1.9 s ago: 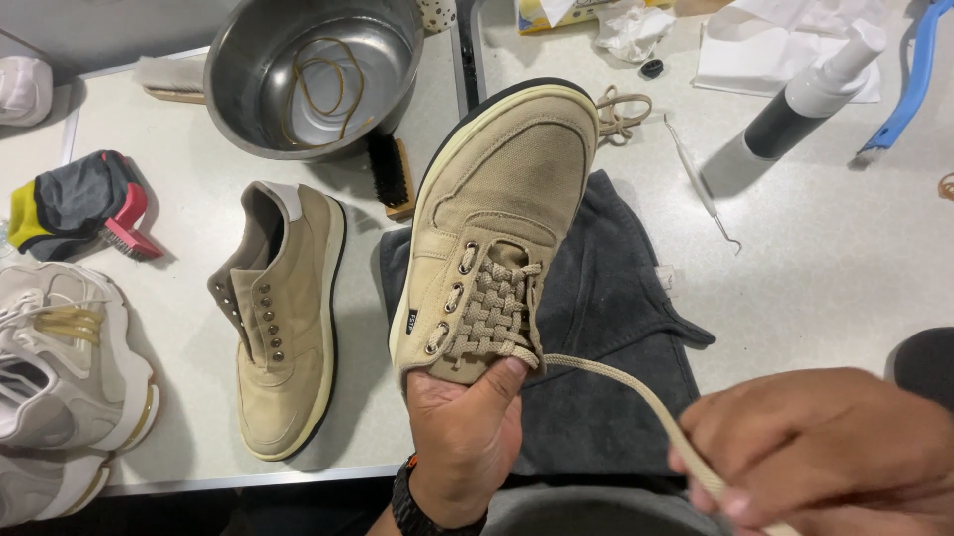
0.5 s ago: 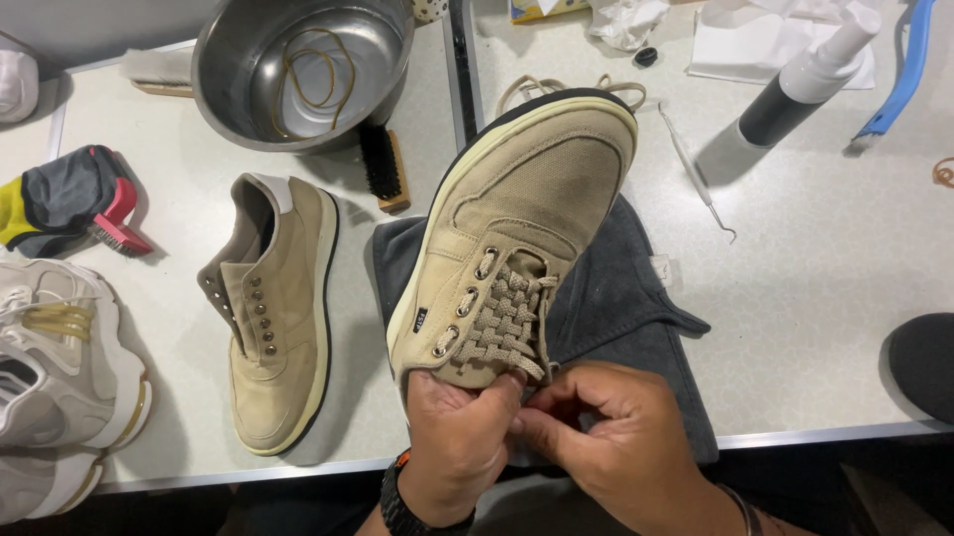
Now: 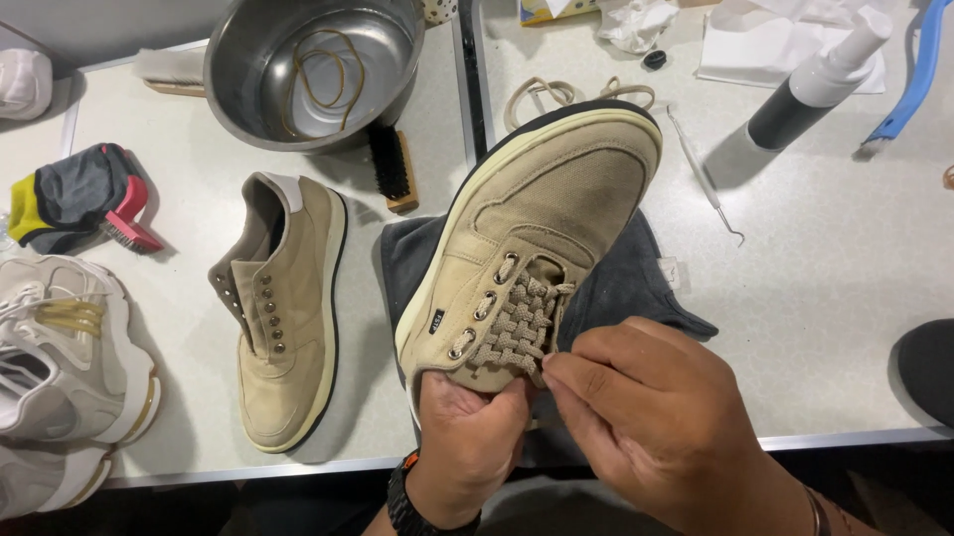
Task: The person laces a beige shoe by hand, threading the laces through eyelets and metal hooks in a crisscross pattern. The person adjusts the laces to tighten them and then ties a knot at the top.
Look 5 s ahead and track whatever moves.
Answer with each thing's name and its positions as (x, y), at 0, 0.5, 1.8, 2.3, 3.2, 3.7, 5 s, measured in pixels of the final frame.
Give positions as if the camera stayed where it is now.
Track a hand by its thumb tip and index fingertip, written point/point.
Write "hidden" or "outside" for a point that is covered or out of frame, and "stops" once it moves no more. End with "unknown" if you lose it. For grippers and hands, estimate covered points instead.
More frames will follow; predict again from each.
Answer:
beige sneaker: (522, 261) (528, 254) (563, 291) (563, 314) (510, 334) (501, 322) (506, 320)
flat beige shoelace: (522, 333) (533, 323) (626, 356) (634, 369) (577, 388) (553, 366) (518, 381)
left hand: (533, 361)/(507, 288) (539, 367)/(506, 274) (572, 392)/(555, 323) (570, 414)/(567, 350) (493, 375)/(503, 354) (457, 354)/(465, 349) (474, 342)/(473, 362)
right hand: (551, 368)/(548, 367) (559, 363)/(546, 357) (802, 271)/(800, 264) (856, 256)/(852, 246) (749, 388)/(730, 403) (720, 393)/(699, 384) (601, 469)/(601, 466)

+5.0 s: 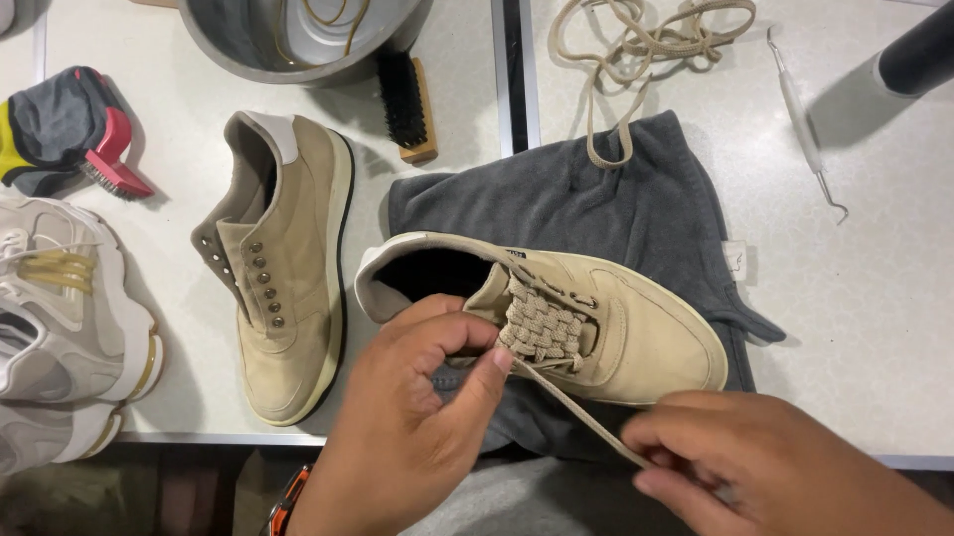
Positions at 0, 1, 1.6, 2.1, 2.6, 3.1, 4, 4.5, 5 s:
beige sneaker: (544, 320) (534, 304) (530, 299) (546, 307) (546, 310) (543, 315) stops
flat beige shoelace: (549, 372) (549, 341) (544, 355) (549, 341) (547, 344) (544, 351) (546, 356) (555, 367) (554, 361)
left hand: (504, 346)/(501, 368) (506, 338)/(510, 378) (522, 361)/(513, 385) (523, 342)/(482, 384) (525, 348)/(504, 384) (519, 351)/(521, 375) (538, 356)/(525, 381) (524, 370)/(494, 403) (527, 367)/(513, 399)
right hand: (640, 484)/(640, 479) (559, 356)/(566, 341) (518, 364)/(529, 341) (561, 372)/(568, 352) (566, 380)/(562, 378) (580, 363)/(581, 385) (553, 371)/(561, 355) (570, 379)/(574, 378) (560, 364)/(567, 361)

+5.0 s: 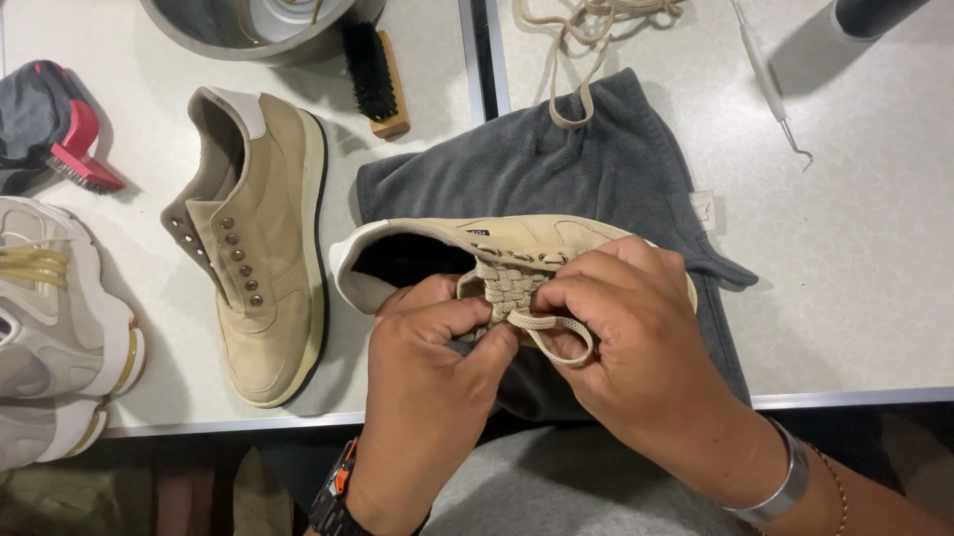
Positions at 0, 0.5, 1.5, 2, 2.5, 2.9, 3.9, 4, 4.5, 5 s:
flat beige shoelace: (529, 317) (526, 315) (578, 335) (559, 291) (536, 305) (524, 299) (533, 297) (532, 295) (523, 301) (526, 305)
left hand: (502, 325)/(490, 357) (497, 326)/(457, 360) (508, 319)/(482, 358) (514, 293)/(542, 300) (513, 307)/(507, 341) (522, 318)/(553, 288) (526, 318)/(549, 299) (521, 326)/(547, 300) (505, 327)/(535, 328) (511, 320)/(539, 324)
right hand: (535, 320)/(542, 318) (553, 328)/(555, 327) (823, 368)/(831, 380) (722, 328)/(723, 344) (634, 333)/(608, 294) (574, 318)/(562, 324) (587, 313)/(575, 288) (585, 302)/(568, 287) (582, 329)/(568, 316) (602, 315)/(577, 328)

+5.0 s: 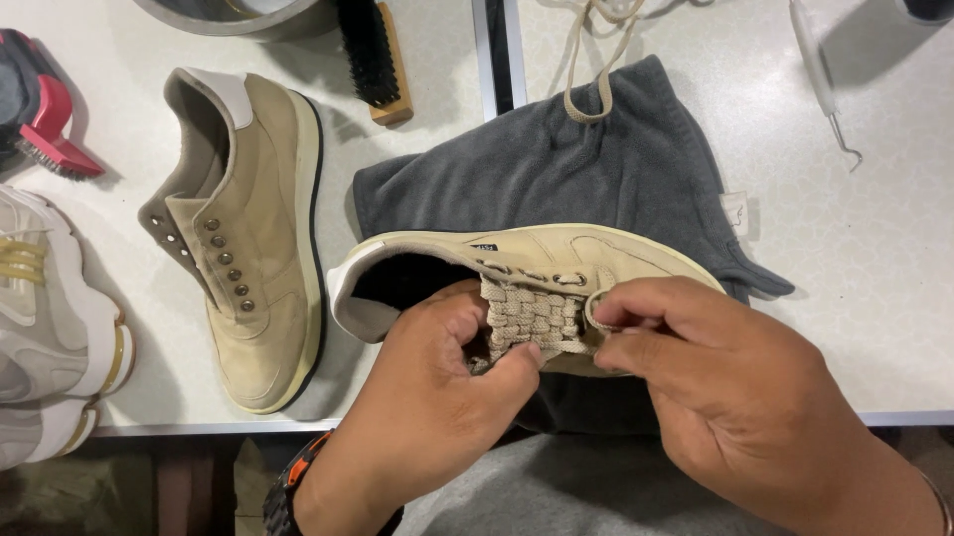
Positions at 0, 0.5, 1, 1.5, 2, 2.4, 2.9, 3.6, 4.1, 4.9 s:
flat beige shoelace: (546, 325) (548, 327) (543, 332) (544, 332) (542, 332) (543, 328) (538, 325) (523, 321) (528, 324) (533, 322)
left hand: (529, 343)/(559, 346) (527, 347)/(546, 342) (525, 340)/(549, 352) (522, 343)/(533, 358) (484, 360)/(492, 377) (502, 345)/(495, 374) (501, 340)/(521, 357) (483, 337)/(498, 364) (497, 330)/(506, 358) (491, 323)/(484, 361)
right hand: (631, 339)/(603, 353) (599, 360)/(607, 352) (590, 411)/(591, 398) (590, 412)/(590, 392) (594, 408)/(591, 389) (600, 380)/(604, 369) (593, 350)/(598, 352) (561, 348)/(550, 346) (575, 353)/(552, 357) (578, 350)/(556, 354)

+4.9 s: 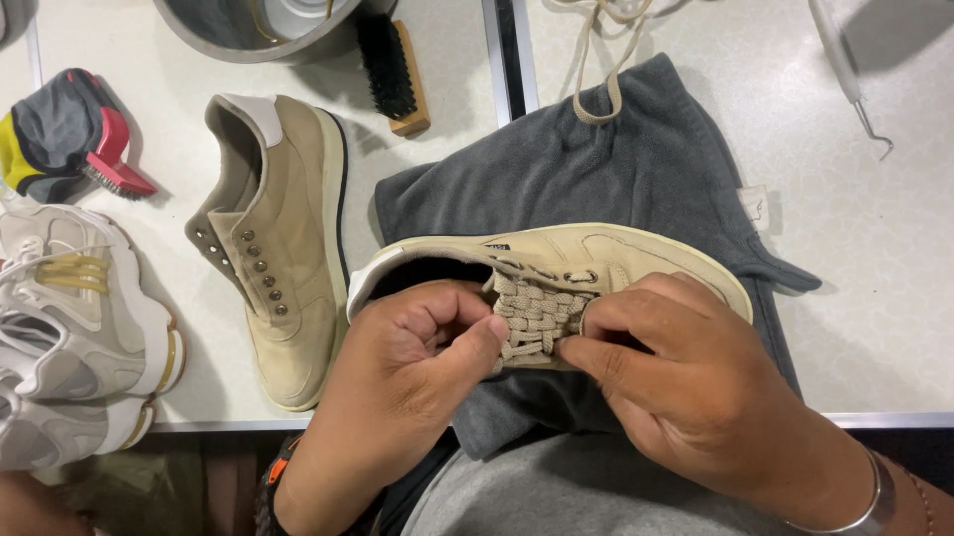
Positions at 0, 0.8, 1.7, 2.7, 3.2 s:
flat beige shoelace: (541, 319) (566, 324) (529, 320) (535, 319) (514, 314)
left hand: (501, 321)/(495, 357) (515, 338)/(487, 374) (500, 342)/(499, 364) (513, 351)/(502, 370) (512, 341)/(513, 371)
right hand: (585, 345)/(563, 349) (653, 306)/(638, 301) (553, 346)/(556, 352) (586, 353)/(557, 349) (524, 349)/(524, 365)

